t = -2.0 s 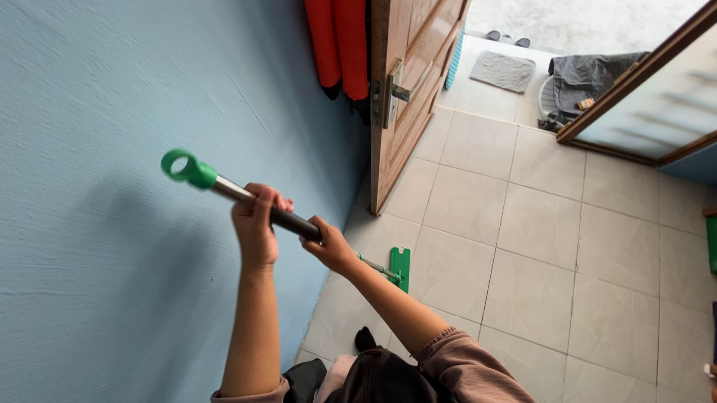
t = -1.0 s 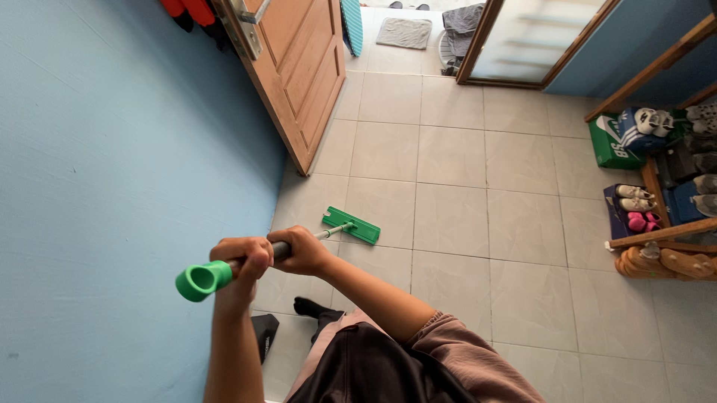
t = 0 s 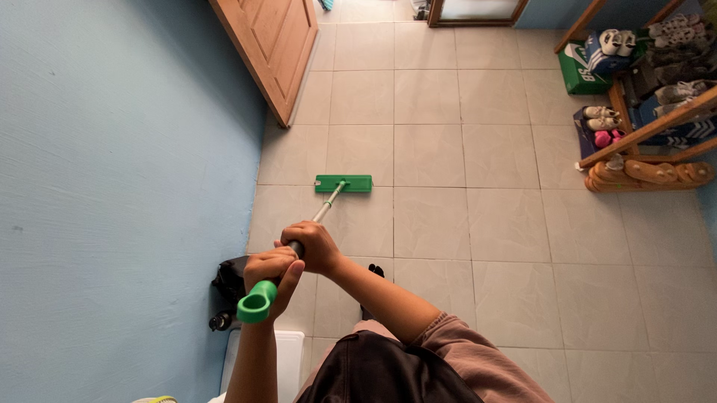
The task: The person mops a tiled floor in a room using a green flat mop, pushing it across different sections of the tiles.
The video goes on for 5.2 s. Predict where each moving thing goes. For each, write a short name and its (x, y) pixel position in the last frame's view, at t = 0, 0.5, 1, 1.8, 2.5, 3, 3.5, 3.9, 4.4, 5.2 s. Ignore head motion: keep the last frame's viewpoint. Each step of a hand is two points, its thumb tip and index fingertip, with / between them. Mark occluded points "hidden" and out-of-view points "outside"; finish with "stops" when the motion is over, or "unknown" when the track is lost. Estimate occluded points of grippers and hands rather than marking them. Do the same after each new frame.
green flat mop: (317, 219) (384, 264) (430, 276) (566, 356) outside (654, 382) (690, 366) (709, 318) (656, 238) outside
left hand: (303, 260)/(284, 281) (379, 344)/(348, 354) (456, 339)/(433, 351) outside outside outside outside (696, 363)/(660, 367) (581, 230)/(578, 253) outside/(703, 226)
right hand: (273, 244)/(290, 249) (332, 291)/(351, 293) (396, 300)/(408, 299) (513, 362)/(527, 364) (553, 392)/(565, 400) (567, 370)/(570, 373) (595, 346)/(602, 358) (615, 299)/(620, 315) (576, 244)/(589, 243) (668, 207)/(673, 211)

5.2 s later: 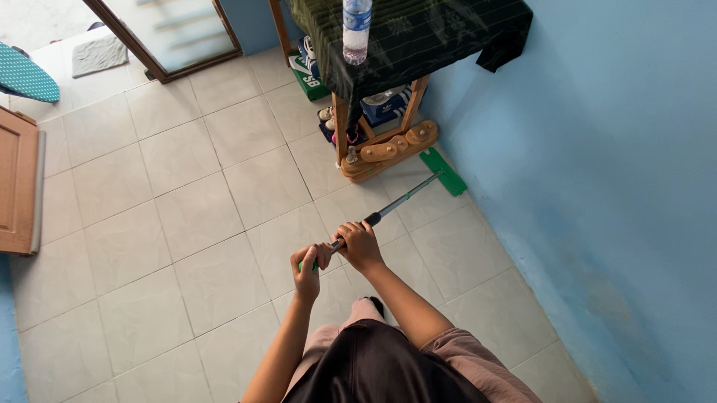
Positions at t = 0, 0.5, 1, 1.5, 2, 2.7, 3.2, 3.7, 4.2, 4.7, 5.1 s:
green flat mop: (373, 218) (376, 242) (321, 374) outside (306, 282) (298, 182) (248, 130) (220, 93) (226, 47) (219, 53) (172, 104)
left hand: (313, 248)/(317, 266) (315, 276)/(320, 297) outside outside (317, 344)/(318, 353) (330, 221)/(329, 235) (271, 168)/(270, 180) (237, 133)/(237, 143) (241, 80)/(241, 89) (237, 90)/(237, 99) (180, 137)/(183, 152)
right hand: (333, 237)/(341, 238) (333, 268)/(341, 266) outside outside (298, 342)/(300, 339) (298, 227)/(312, 226) (247, 171)/(263, 171) (220, 135)/(229, 136) (229, 90)/(236, 92) (223, 97)/(230, 98) (169, 149)/(182, 147)

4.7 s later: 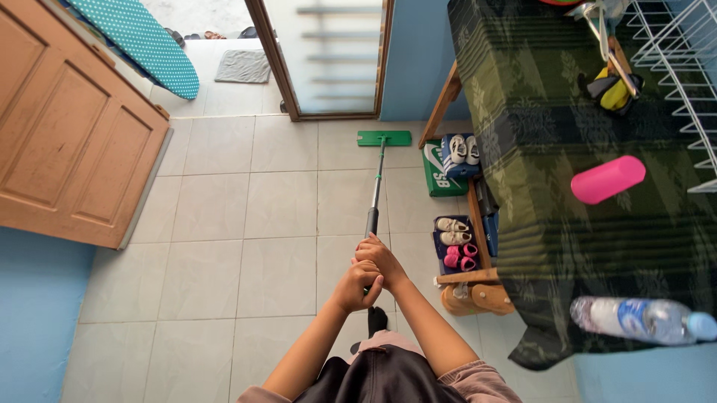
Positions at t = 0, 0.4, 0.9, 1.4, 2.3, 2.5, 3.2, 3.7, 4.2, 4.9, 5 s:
green flat mop: (373, 214) (306, 318) (248, 389) (272, 238) (245, 239) (193, 299) (104, 368) (150, 207) (92, 199) (118, 165) (102, 160)
left hand: (379, 279)/(374, 289) (302, 391)/outside outside (269, 308)/(264, 318) (243, 310)/(235, 321) (183, 373)/(175, 388) outside (150, 268)/(143, 279) (81, 265)/(66, 279) (117, 221)/(109, 229) (93, 215)/(86, 224)
right hand: (355, 260)/(362, 264) (279, 359)/(294, 363) outside (252, 277)/(265, 285) (227, 284)/(240, 290) (171, 340)/(189, 347) outside (141, 251)/(156, 257) (76, 246)/(100, 249) (115, 210)/(127, 210) (91, 205)/(107, 206)

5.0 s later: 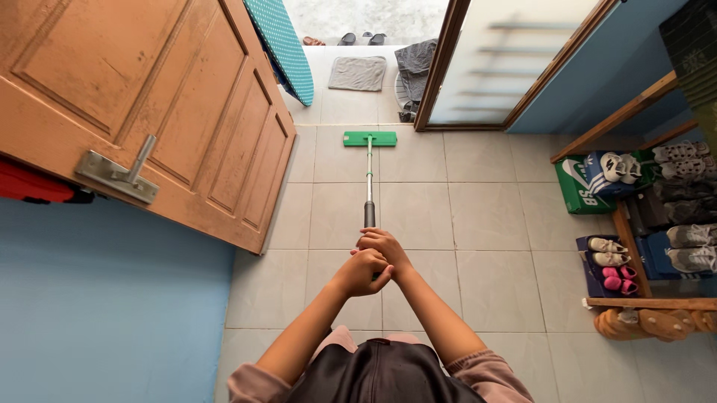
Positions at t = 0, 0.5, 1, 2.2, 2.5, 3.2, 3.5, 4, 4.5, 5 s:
green flat mop: (370, 208) (336, 220) (315, 207) (276, 218) (240, 220) (257, 212) (230, 216) (262, 214) (298, 287) outside
left hand: (390, 269)/(380, 278) (348, 306)/(334, 298) (315, 280)/(305, 279) (267, 296)/(259, 296) (201, 305)/(212, 295) (250, 284)/(242, 281) (200, 300)/(198, 294) (248, 288)/(243, 286) (302, 381)/(296, 378) outside
right hand: (351, 253)/(365, 253) (324, 246)/(336, 251) (297, 241)/(308, 238) (262, 256)/(271, 255) (221, 253)/(242, 253) (242, 244)/(253, 244) (215, 249)/(234, 249) (256, 249)/(265, 249) (289, 320)/(297, 320) outside

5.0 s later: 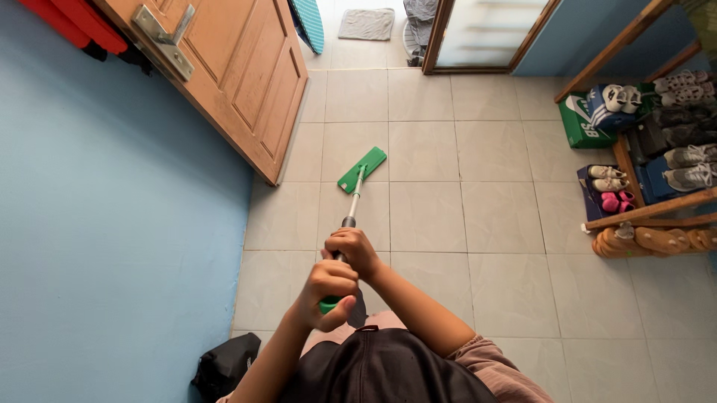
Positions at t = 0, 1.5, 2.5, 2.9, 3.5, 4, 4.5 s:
green flat mop: (348, 223) (385, 268) (387, 392) outside outside outside outside
left hand: (350, 303)/(336, 302) (387, 353)/(381, 350) outside outside outside outside outside
right hand: (324, 251)/(340, 253) (358, 286)/(369, 290) (347, 398)/(362, 402) outside outside outside outside

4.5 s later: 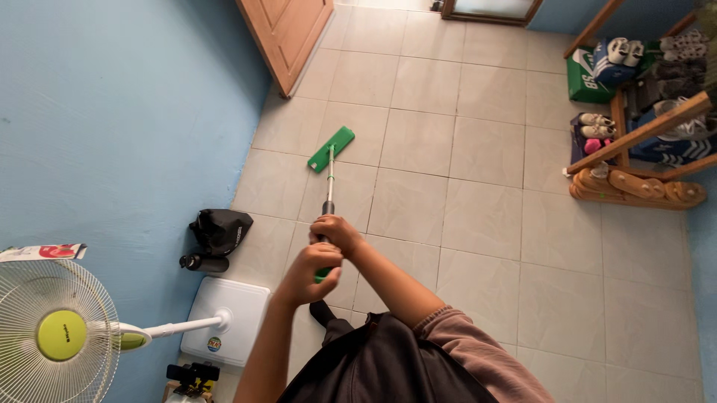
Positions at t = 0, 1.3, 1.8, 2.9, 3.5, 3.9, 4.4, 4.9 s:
green flat mop: (328, 208) (368, 345) (359, 361) outside outside outside outside outside
left hand: (337, 272)/(326, 272) outside outside outside outside outside outside outside
right hand: (314, 242)/(320, 237) (317, 340)/(335, 348) (325, 352)/(340, 365) (404, 394)/(416, 402) outside outside outside outside

